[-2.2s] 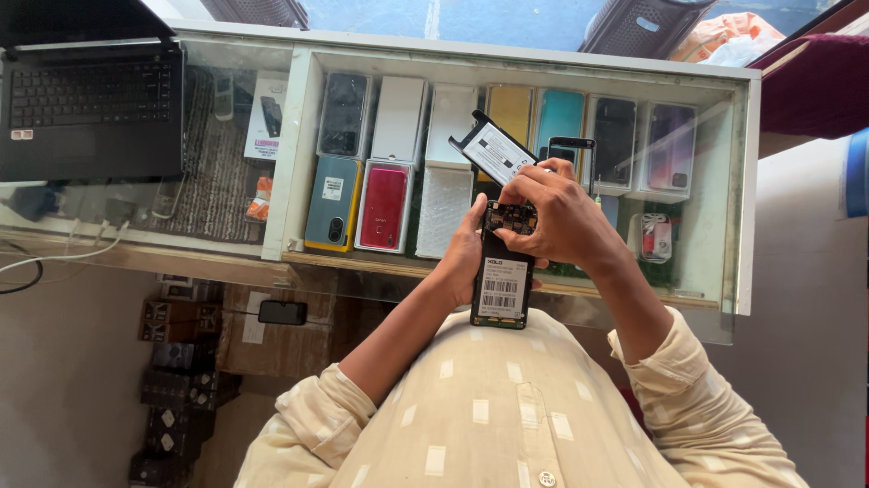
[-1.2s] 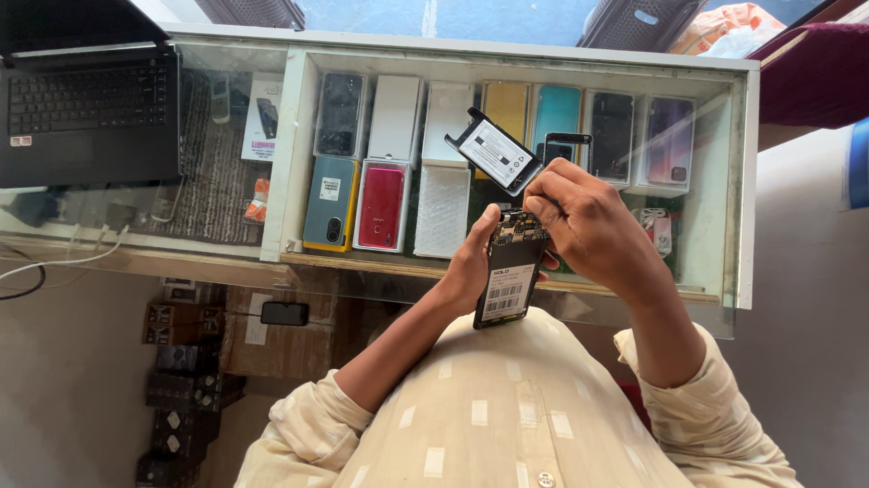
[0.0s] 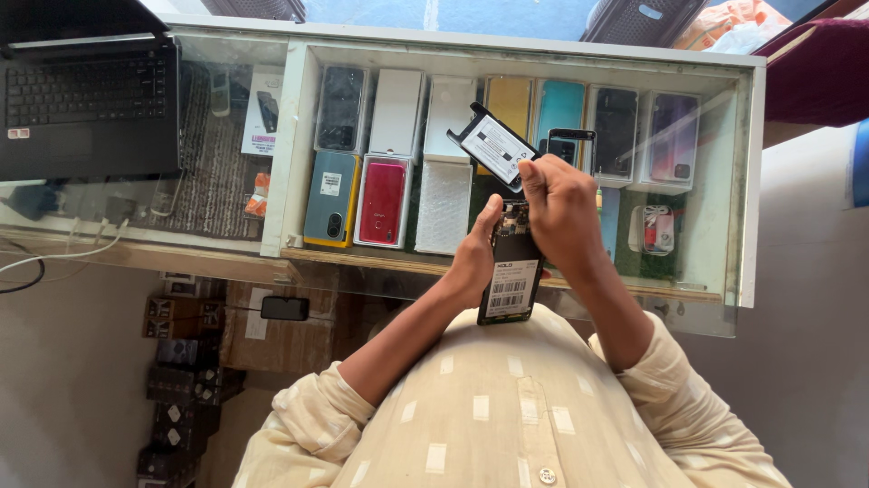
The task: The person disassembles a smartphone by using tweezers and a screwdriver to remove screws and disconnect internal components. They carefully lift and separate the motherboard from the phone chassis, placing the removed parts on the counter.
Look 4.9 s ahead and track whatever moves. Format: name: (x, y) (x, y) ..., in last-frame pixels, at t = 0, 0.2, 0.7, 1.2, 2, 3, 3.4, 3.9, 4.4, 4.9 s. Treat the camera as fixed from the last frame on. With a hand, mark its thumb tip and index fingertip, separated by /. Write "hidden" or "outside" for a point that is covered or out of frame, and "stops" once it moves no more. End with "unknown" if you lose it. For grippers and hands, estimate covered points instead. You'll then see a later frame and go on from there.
opened black XOLO smartphone: (512, 264) (514, 258) (520, 278) (521, 283) (523, 288) (520, 294) (521, 291) stops
left hand: (492, 197)/(536, 223) (477, 186)/(552, 206) (475, 201)/(548, 213) (525, 228)/(525, 206) (553, 250)/(536, 210) (539, 222)/(533, 216) (534, 208)/(532, 212) (527, 207)/(526, 210) (533, 211)/(527, 208) (533, 215)/(527, 208)
right hand: (521, 163)/(532, 188) (579, 154)/(554, 175) (557, 204)/(553, 203) (571, 196)/(561, 204) (576, 199)/(565, 208) (565, 208)/(550, 218) (567, 212)/(550, 217) (557, 270)/(553, 261) stops

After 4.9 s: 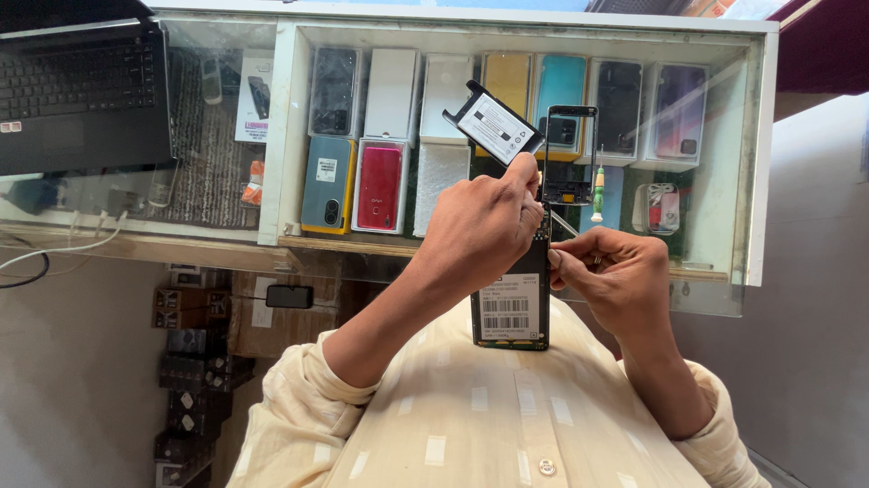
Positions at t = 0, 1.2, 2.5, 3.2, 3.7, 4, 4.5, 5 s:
opened black XOLO smartphone: (513, 275) (514, 276) (511, 274) (500, 256) (497, 256) (499, 258) (520, 277) (528, 306)
metal tweezers: (562, 222) (562, 222) (562, 222) (562, 222) (556, 213) (619, 211) (649, 245) (636, 283)
left hand: (531, 200)/(524, 193) (532, 200)/(522, 190) (523, 193)/(515, 185) (502, 178)/(496, 169) (493, 198)/(482, 176) (489, 213)/(477, 176) (496, 211)/(478, 161) (526, 254)/(539, 183)
right hand: (555, 255)/(554, 250) (561, 253)/(555, 246) (540, 249)/(545, 252) (606, 201)/(609, 200) (565, 232)/(563, 215) (599, 236)/(600, 212) (629, 255)/(631, 244) (593, 280)/(602, 266)

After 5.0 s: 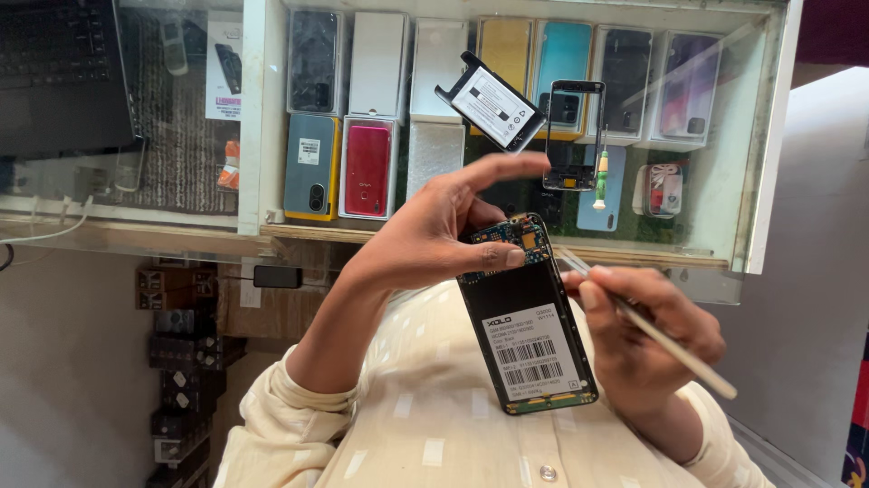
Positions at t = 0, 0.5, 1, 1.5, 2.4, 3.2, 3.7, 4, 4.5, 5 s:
metal tweezers: (646, 325) (659, 333) (668, 346) (643, 361) (633, 357) (631, 361) (630, 349) (646, 354) (647, 354) (659, 362)
left hand: (521, 259)/(537, 180) (528, 262)/(549, 247) (537, 267)/(532, 259) (538, 249)/(524, 258) (530, 240)/(526, 250) (530, 242)/(527, 246) (531, 243)/(533, 250) (532, 243)/(532, 252) (534, 242)/(531, 250) (533, 245)/(543, 249)
right hand: (592, 285)/(602, 270) (613, 286)/(624, 278) (597, 294)/(609, 282) (574, 306)/(593, 296) (574, 303)/(587, 293) (576, 299)/(591, 294) (581, 297)/(599, 297) (589, 296)/(601, 293) (585, 294)/(601, 294) (593, 303)/(609, 300)

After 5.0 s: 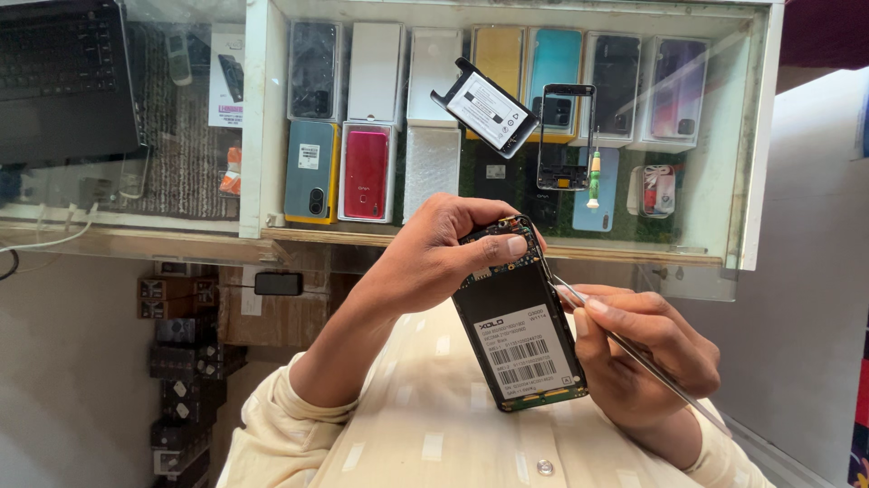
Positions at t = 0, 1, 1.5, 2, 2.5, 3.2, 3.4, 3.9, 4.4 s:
metal tweezers: (641, 358) (622, 371) (623, 360) (620, 361) (620, 360) (609, 365) (627, 349) (633, 355) (629, 360)
left hand: (524, 247)/(534, 250) (521, 245)/(516, 256) (519, 245)/(519, 254) (518, 246)/(525, 250) (518, 244)/(524, 251) (521, 244)/(517, 254) stops
right hand: (584, 303)/(600, 299) (569, 310)/(585, 304) (570, 301)/(583, 299) (565, 301)/(578, 296) (566, 299)/(578, 291) (560, 298)/(568, 295) (570, 296)/(583, 290) stops

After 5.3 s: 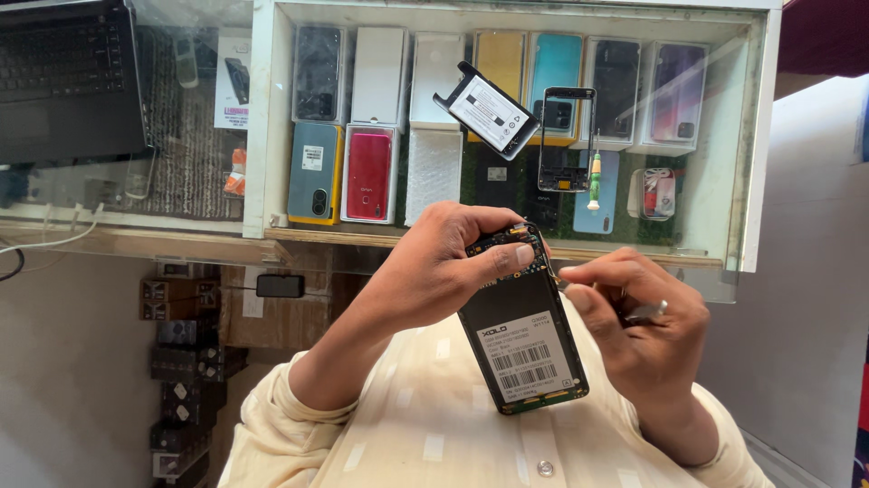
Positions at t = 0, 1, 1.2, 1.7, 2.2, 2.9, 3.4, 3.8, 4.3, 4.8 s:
metal tweezers: (645, 312) (598, 320) (613, 320) (610, 319) (639, 317) (641, 306) (613, 311) (628, 318) (620, 338) (663, 307)
left hand: (529, 253)/(536, 257) (536, 260)/(534, 259) (534, 259)/(535, 260) (542, 263)/(539, 261) (538, 260)/(534, 264) (541, 259)/(539, 261) (542, 259)/(542, 257) (542, 259)/(542, 263) (533, 257)/(556, 253) (527, 255)/(561, 242)
right hand: (578, 281)/(576, 275) (562, 275)/(580, 271) (561, 284)/(576, 266) (569, 260)/(585, 260) (564, 267)/(575, 252) (563, 259)/(574, 248) (561, 251)/(574, 247) (563, 258)/(577, 248) (562, 264)/(573, 258) (569, 268)/(579, 257)

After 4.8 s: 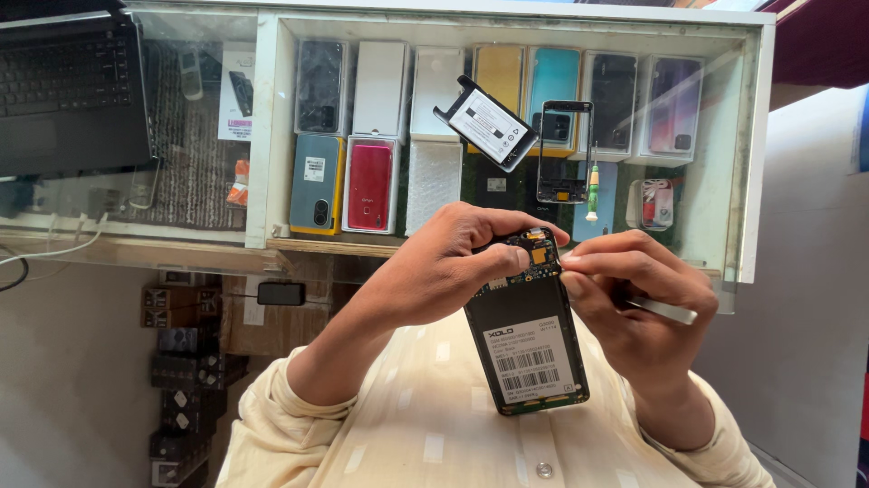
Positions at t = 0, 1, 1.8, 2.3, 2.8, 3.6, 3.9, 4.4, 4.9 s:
metal tweezers: (659, 309) (655, 272) (647, 230) (658, 236) (645, 236) (645, 235) (640, 236) (642, 237) (648, 246)
left hand: (527, 258)/(560, 246) (513, 252)/(561, 231) (500, 223)/(564, 186) (519, 231)/(570, 214) (521, 237)/(570, 220) (510, 241)/(567, 214) (507, 240)/(561, 211) (498, 237)/(569, 216) (503, 237)/(571, 212)
right hand: (567, 272)/(577, 260) (568, 271)/(577, 269) (594, 244)/(579, 249) (608, 269)/(588, 264) (606, 269)/(589, 267) (603, 264)/(593, 262) (605, 266)/(593, 259) (611, 264)/(599, 257) (603, 258)/(595, 246)

